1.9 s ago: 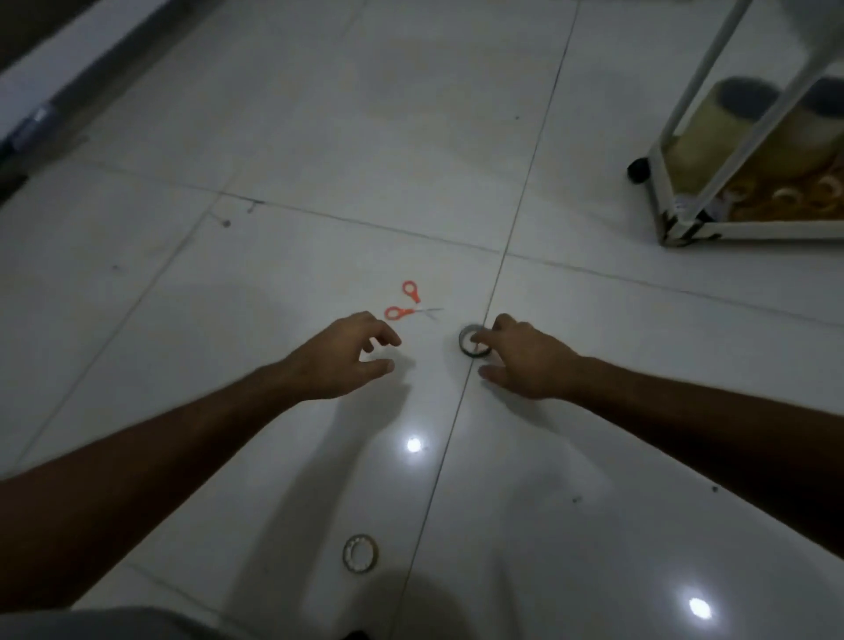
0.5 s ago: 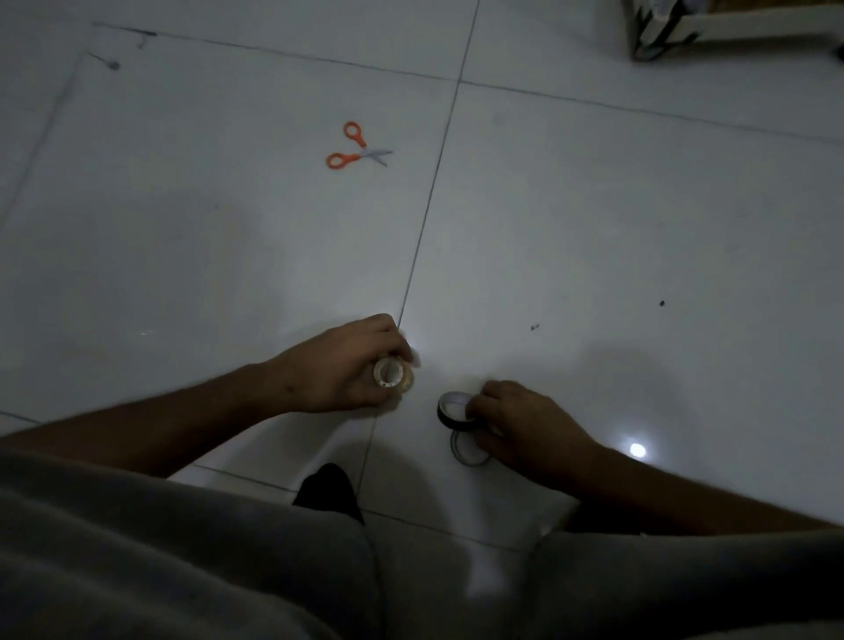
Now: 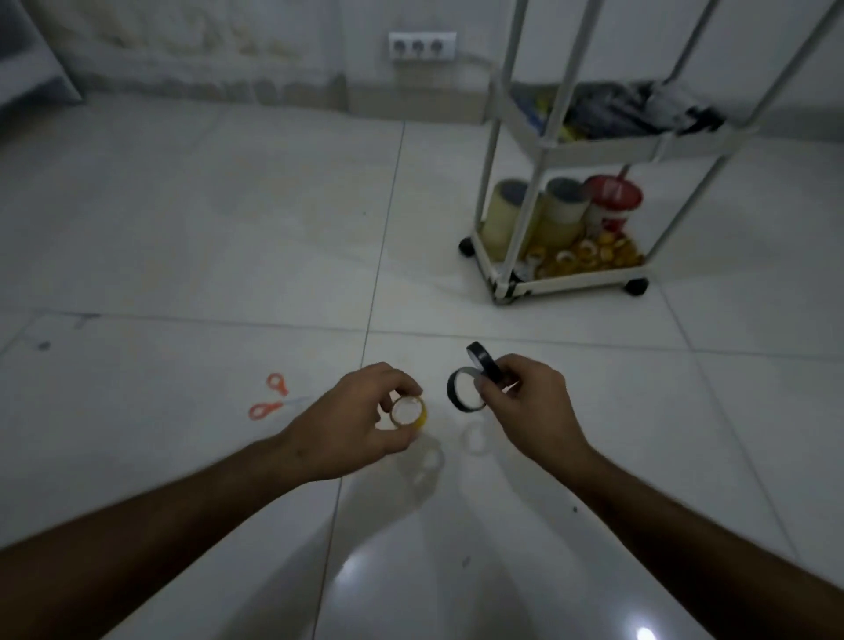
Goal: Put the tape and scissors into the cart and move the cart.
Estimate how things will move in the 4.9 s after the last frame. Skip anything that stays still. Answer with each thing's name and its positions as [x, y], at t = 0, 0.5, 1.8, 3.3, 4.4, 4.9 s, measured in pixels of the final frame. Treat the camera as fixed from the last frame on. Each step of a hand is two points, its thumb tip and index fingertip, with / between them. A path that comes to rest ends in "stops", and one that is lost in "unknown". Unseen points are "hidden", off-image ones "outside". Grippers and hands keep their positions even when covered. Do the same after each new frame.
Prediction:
orange-handled scissors: [278, 400] [278, 400] hidden [279, 400] [481, 248] outside
black tape roll: [484, 363] [595, 212] hidden hidden hidden hidden
black tape roll: [467, 389] [569, 228] hidden hidden hidden hidden
small yellowish tape roll: [407, 412] [489, 223] [511, 280] hidden hidden hidden
left hand: [418, 436]/[420, 399] [499, 239]/[498, 210] [524, 293]/[509, 256] [279, 413]/[282, 388] [472, 252]/[473, 238] outside
right hand: [479, 380]/[485, 388] [579, 212]/[585, 240] [514, 275]/[509, 282] [330, 349]/[332, 357] [498, 269]/[489, 269] [669, 26]/[659, 20]

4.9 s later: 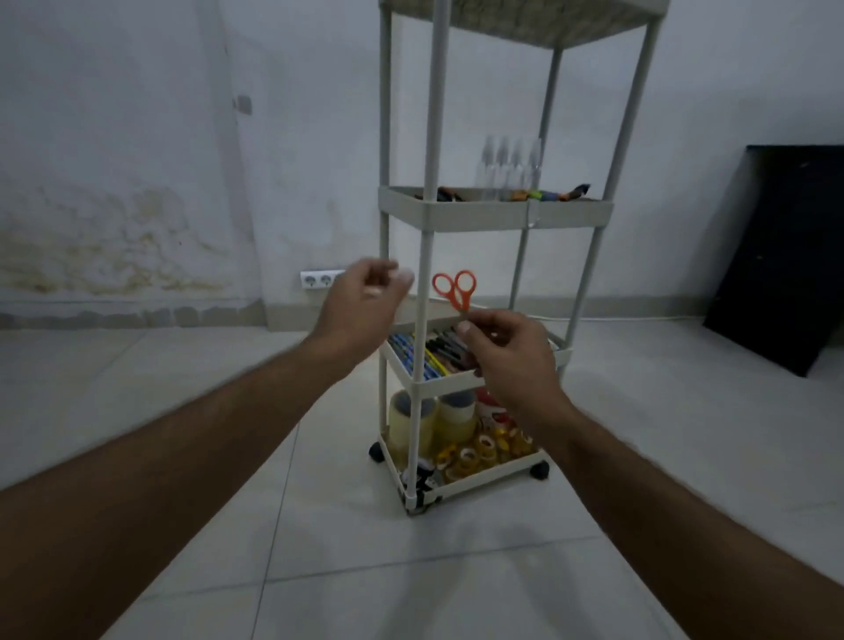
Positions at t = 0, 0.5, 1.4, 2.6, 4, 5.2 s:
orange-handled scissors: [458, 296] [490, 150] [438, 191] hidden hidden hidden
white four-tier rolling cart: [481, 264] [481, 264] [481, 264] [481, 264] [509, 254] [520, 252]
left hand: [406, 270]/[400, 266] [437, 161]/[436, 155] [443, 163]/[439, 155] outside outside/[423, 32] outside/[468, 23]
right hand: [466, 323]/[459, 320] [490, 171]/[500, 170] [444, 181]/[449, 193] outside outside outside

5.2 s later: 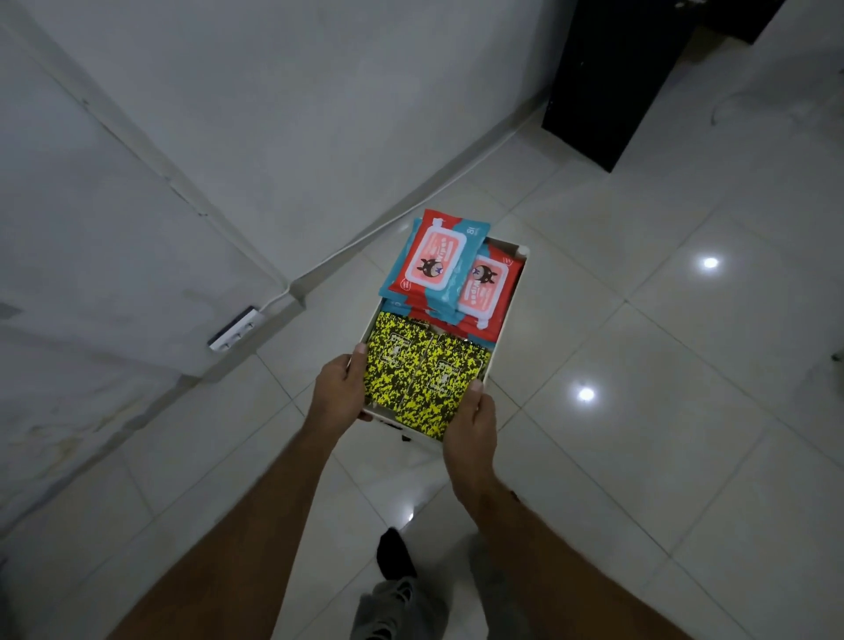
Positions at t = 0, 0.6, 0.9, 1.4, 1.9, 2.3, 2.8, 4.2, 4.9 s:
white four-tier rolling cart: [435, 343] [457, 323] [458, 312] [462, 286] [468, 254] [456, 230] [443, 206] [438, 149] [451, 122]
left hand: [363, 345]/[370, 372] [376, 328]/[385, 364] [382, 314]/[392, 349] [400, 274]/[412, 308] [408, 228]/[418, 258] [410, 186]/[418, 220] [400, 143]/[409, 173] [367, 43]/[364, 70] [377, 1]/[367, 23]
right hand: [478, 383]/[457, 395] [492, 357]/[469, 379] [501, 335]/[478, 356] [514, 278]/[494, 301] [516, 214]/[496, 243] [509, 173]/[489, 207] [496, 140]/[481, 165] [440, 66]/[424, 86] [435, 28]/[416, 41]

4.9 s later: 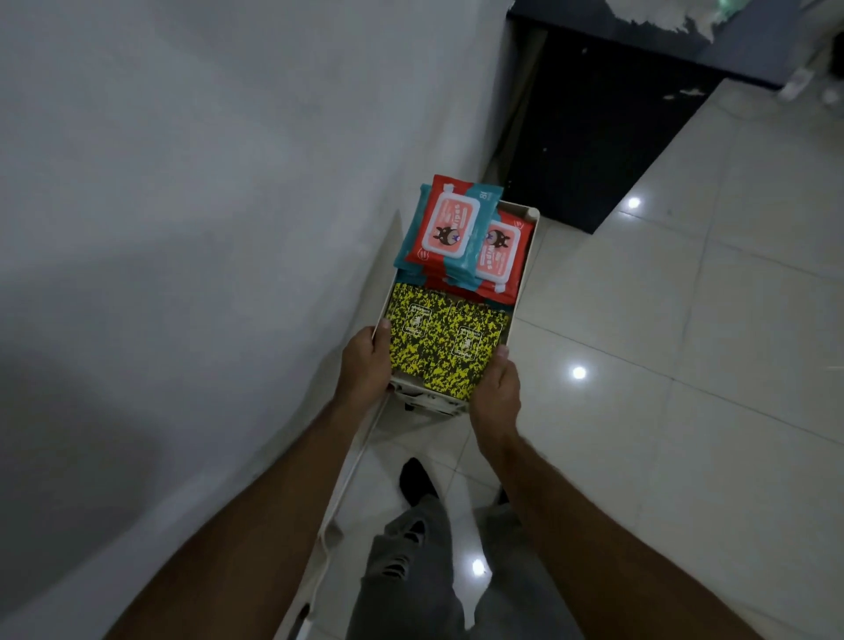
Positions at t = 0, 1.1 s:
left hand: [388, 317]/[387, 352] [377, 301]/[376, 333]
right hand: [503, 349]/[477, 366] [489, 339]/[466, 350]

